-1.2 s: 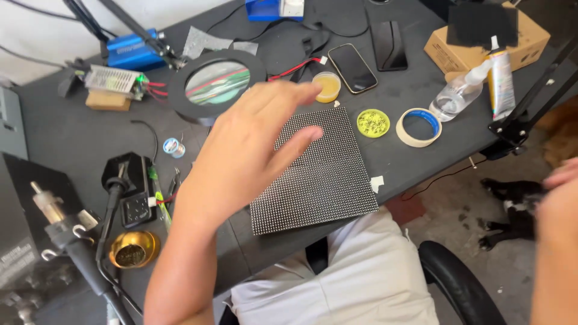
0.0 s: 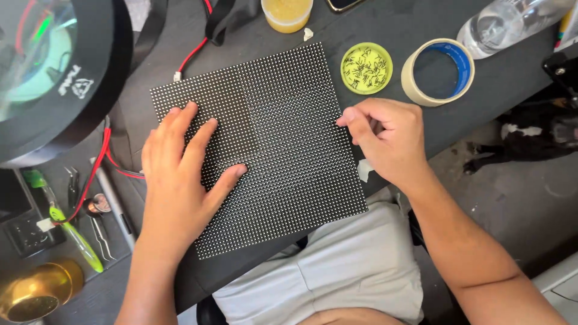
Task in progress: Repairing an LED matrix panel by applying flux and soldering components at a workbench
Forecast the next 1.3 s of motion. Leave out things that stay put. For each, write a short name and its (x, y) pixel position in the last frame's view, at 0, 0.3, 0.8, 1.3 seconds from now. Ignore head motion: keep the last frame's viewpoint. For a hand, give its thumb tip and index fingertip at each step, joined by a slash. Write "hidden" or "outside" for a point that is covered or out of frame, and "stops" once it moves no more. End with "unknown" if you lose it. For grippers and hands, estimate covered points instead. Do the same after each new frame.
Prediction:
right hand: (349, 110)/(342, 126) (345, 115)/(350, 141) (347, 116)/(380, 145) (344, 117)/(375, 147)

